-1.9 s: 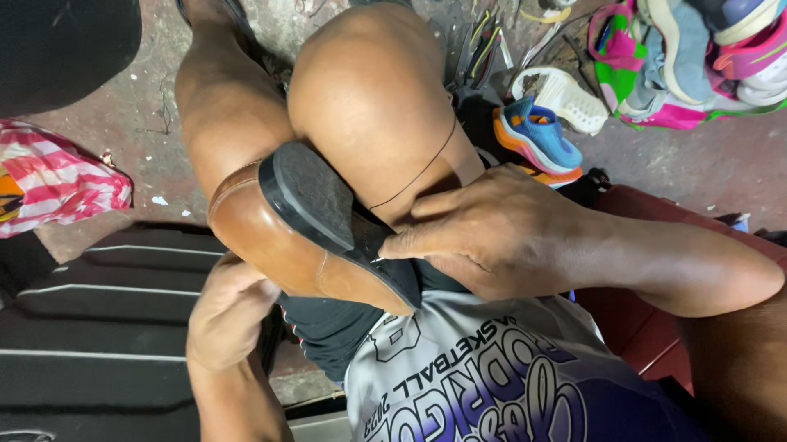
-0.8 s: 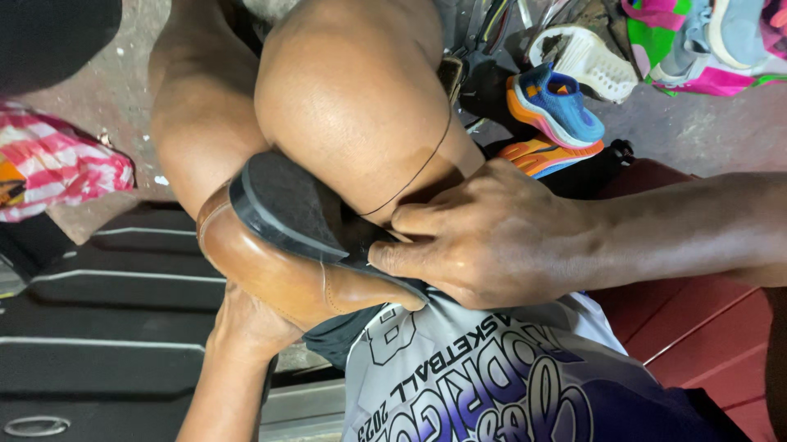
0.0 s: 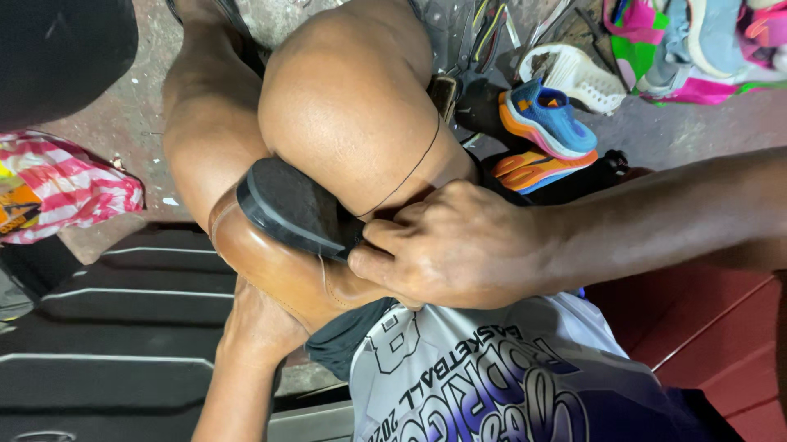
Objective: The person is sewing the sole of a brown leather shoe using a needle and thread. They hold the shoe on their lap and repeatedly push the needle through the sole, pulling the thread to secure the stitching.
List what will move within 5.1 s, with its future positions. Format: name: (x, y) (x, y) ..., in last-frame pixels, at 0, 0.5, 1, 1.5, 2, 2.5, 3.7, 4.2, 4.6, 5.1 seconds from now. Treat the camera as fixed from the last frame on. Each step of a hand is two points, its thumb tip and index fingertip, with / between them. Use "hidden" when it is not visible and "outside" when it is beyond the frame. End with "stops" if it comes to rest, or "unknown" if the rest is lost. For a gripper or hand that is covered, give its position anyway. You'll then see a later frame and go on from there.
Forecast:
brown leather shoe: (299, 252) (296, 272) (296, 264) (305, 265) (317, 268) (327, 262) (299, 243) (288, 241) (285, 251) (288, 249)
wooden-handled sewing awl: (394, 257) (397, 258) (413, 243) (426, 237) (438, 231) (447, 227) (380, 254) (377, 253) (376, 258) (381, 259)
black thread: (409, 173) (409, 186) (408, 177) (414, 180) (397, 211) hidden (405, 172) (404, 171) (409, 179) (408, 181)
left hand: (375, 284)/(340, 238) (185, 299)/(181, 301) (290, 297)/(287, 291) (272, 311)/(254, 281) (267, 306)/(254, 291) (300, 319)/(279, 309) (306, 279)/(308, 285) (301, 276)/(303, 266) (247, 291)/(237, 281) (219, 276)/(246, 267)
right hand: (402, 290)/(385, 253) (404, 269)/(380, 259) (396, 262)/(383, 257) (405, 257)/(389, 250) (421, 249)/(406, 245) (431, 243)/(415, 241) (396, 262)/(380, 248) (393, 264)/(376, 251) stops

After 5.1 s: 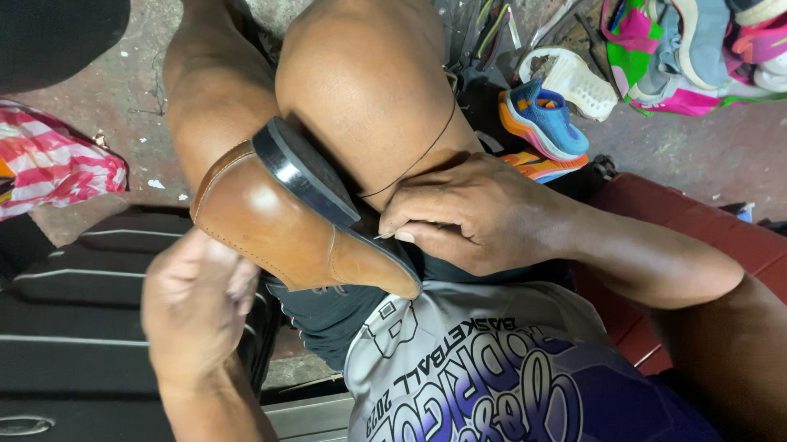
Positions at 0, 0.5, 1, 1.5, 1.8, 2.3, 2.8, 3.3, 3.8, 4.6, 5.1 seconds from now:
wooden-handled sewing awl: (393, 233) (390, 233) (380, 231) (375, 227) (373, 228) (369, 230) hidden hidden hidden (411, 246) (424, 258)
black thread: (418, 160) (414, 159) (409, 153) (407, 153) (406, 152) (400, 150) (407, 153) (402, 153) (408, 152) (414, 142) (450, 157)
left hand: (218, 248)/(245, 241) (307, 257)/(314, 260) (323, 262)/(319, 238) (313, 254)/(319, 261) (322, 261)/(321, 249) (322, 257)/(313, 222) (343, 249)/(333, 175) (293, 259)/(290, 260) (403, 262)/(383, 249) (318, 286)/(285, 253) (407, 286)/(375, 188)
right hand: (406, 236)/(390, 229) (405, 236)/(389, 227) (411, 246)/(388, 225) (415, 245)/(387, 226) (416, 262)/(378, 227) (399, 257)/(378, 225) (404, 251)/(387, 223) (402, 232)/(440, 187) (450, 230)/(478, 191) (399, 254)/(405, 243) (401, 276)/(394, 247)

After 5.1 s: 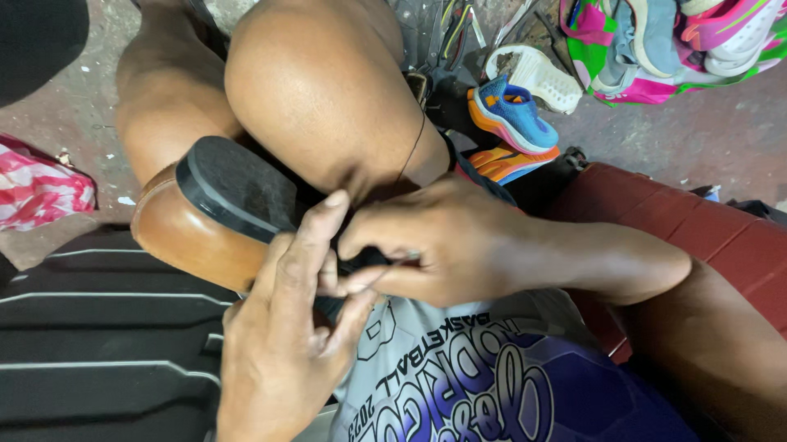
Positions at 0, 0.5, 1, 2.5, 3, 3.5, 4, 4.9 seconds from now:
brown leather shoe: (246, 227) (249, 227) (267, 220) (236, 230) (250, 233) (262, 227) (272, 229) (273, 216)
wooden-handled sewing awl: (391, 263) (397, 238) (403, 213) (377, 244) (384, 238) (392, 238) (447, 181) (359, 202)
black thread: (408, 160) (385, 166) (410, 150) (421, 158) (410, 150) (407, 155) (386, 219) (395, 132)
left hand: (376, 292)/(330, 195) (387, 286)/(319, 196) (263, 289)/(271, 285) (93, 265)/(83, 305) (276, 273)/(264, 258) (253, 274)/(230, 304) (270, 286)/(266, 271) (325, 266)/(293, 250)
right hand: (368, 282)/(360, 253) (599, 22)/(601, 32) (404, 216)/(362, 184) (329, 288)/(319, 226) (341, 293)/(325, 222) (396, 287)/(347, 185) (408, 207)/(416, 204) (367, 197)/(364, 217)

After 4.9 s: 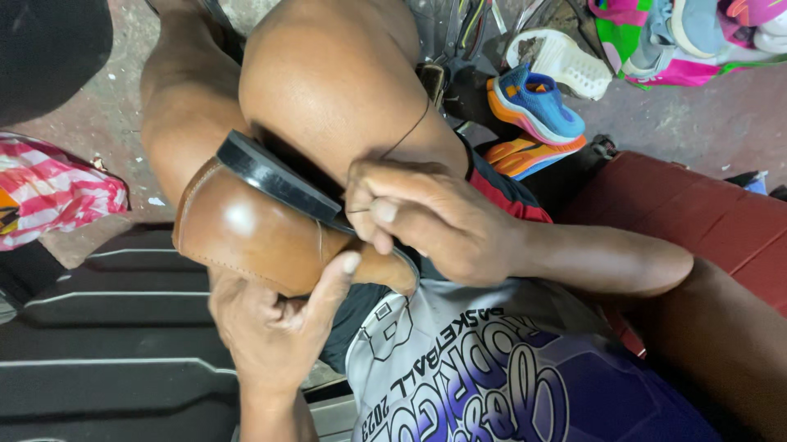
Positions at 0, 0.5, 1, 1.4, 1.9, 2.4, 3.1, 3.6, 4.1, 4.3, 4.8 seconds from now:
brown leather shoe: (285, 223) (280, 272) (276, 278) (276, 264) (285, 236) (289, 239) (283, 238) (283, 230) (283, 237) (287, 237) (295, 231)
wooden-handled sewing awl: (369, 209) (378, 268) (321, 305) (334, 289) (355, 249) (362, 234) (345, 242) (363, 233) (382, 223) (399, 216) (406, 208)
black thread: (406, 135) (400, 177) (400, 177) (400, 177) (400, 177) (400, 177) (400, 177) (400, 177) hidden hidden hidden
left hand: (339, 269)/(307, 253) (277, 324)/(256, 272) (277, 326)/(245, 259) (296, 318)/(288, 286) (288, 276)/(286, 257) (333, 268)/(285, 215) (335, 270)/(287, 213) (336, 269)/(290, 211) (177, 286)/(183, 289) (180, 290)/(169, 291) (246, 279)/(241, 275)
right hand: (377, 204)/(374, 223) (425, 263)/(395, 252) (366, 305)/(328, 294) (400, 289)/(339, 280) (401, 248)/(358, 241) (405, 236)/(362, 231) (394, 249)/(363, 235) (376, 248)/(361, 220) (374, 238)/(368, 232) (376, 237)/(368, 233) (380, 233)/(374, 227)

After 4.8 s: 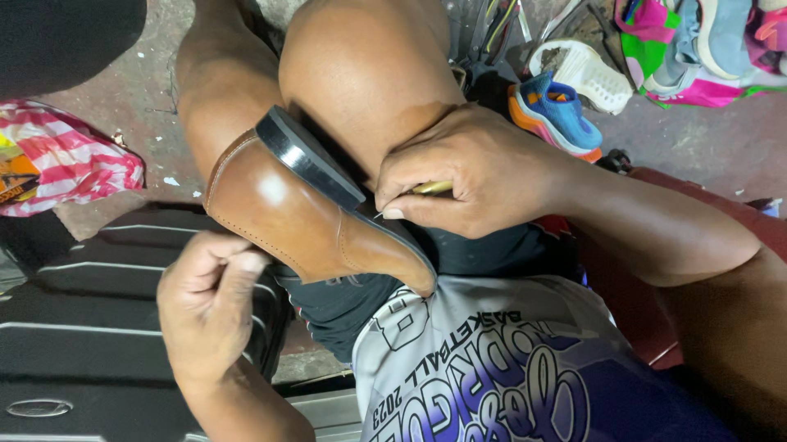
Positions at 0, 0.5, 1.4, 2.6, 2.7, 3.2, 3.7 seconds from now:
brown leather shoe: (311, 206) (320, 210) (313, 216) (297, 206) (296, 208) (290, 200) (301, 182)
wooden-handled sewing awl: (425, 189) (432, 188) (422, 194) (369, 216) (370, 215) hidden hidden
black thread: hidden hidden hidden hidden hidden (399, 197) (418, 178)
left hand: (257, 255)/(252, 250) (294, 284)/(269, 257) (277, 239)/(290, 244) (311, 244)/(308, 228) (305, 241)/(304, 228) (301, 236)/(284, 236) (414, 220)/(403, 195)
right hand: (397, 213)/(391, 207) (400, 215)/(394, 203) (399, 215)/(383, 210) (391, 228)/(386, 197) (387, 230)/(389, 193) (421, 175)/(477, 143) (445, 201)/(492, 165)

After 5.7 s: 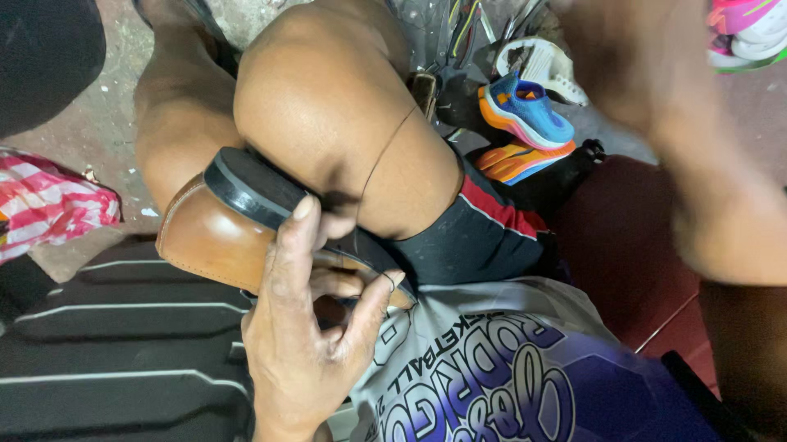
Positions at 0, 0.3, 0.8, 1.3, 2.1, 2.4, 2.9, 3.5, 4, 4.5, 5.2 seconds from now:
brown leather shoe: (268, 233) (268, 227) (262, 240) (255, 236) (262, 233) (267, 241) (273, 230) (280, 238) (274, 242) (281, 233) (278, 277)
wooden-handled sewing awl: hidden (393, 254) (389, 239) (379, 245) (377, 241) (375, 246) (398, 243) (442, 196) (397, 199) (370, 174) (361, 300)
black thread: (381, 153) (390, 151) (385, 143) (390, 142) (391, 141) (392, 142) (399, 139) (411, 116) (389, 106) (393, 108) (388, 193)
left hand: (392, 270)/(293, 198) (383, 277)/(313, 209) (265, 294)/(247, 288) (228, 275)/(227, 268) (262, 283)/(250, 276) (264, 275)/(243, 301) (271, 271)/(245, 302) (275, 293)/(271, 282) (272, 269)/(253, 314) (279, 263)/(263, 258) (253, 331)/(244, 284)
right hand: (573, 24)/(570, 22) (407, 247)/(373, 212) (360, 292)/(334, 215) (339, 295)/(324, 217) (336, 291)/(322, 215) (338, 297)/(323, 221) (406, 299)/(363, 173) (402, 222)/(423, 222) (373, 213)/(392, 235) (353, 192)/(371, 221) (394, 290)/(366, 283)

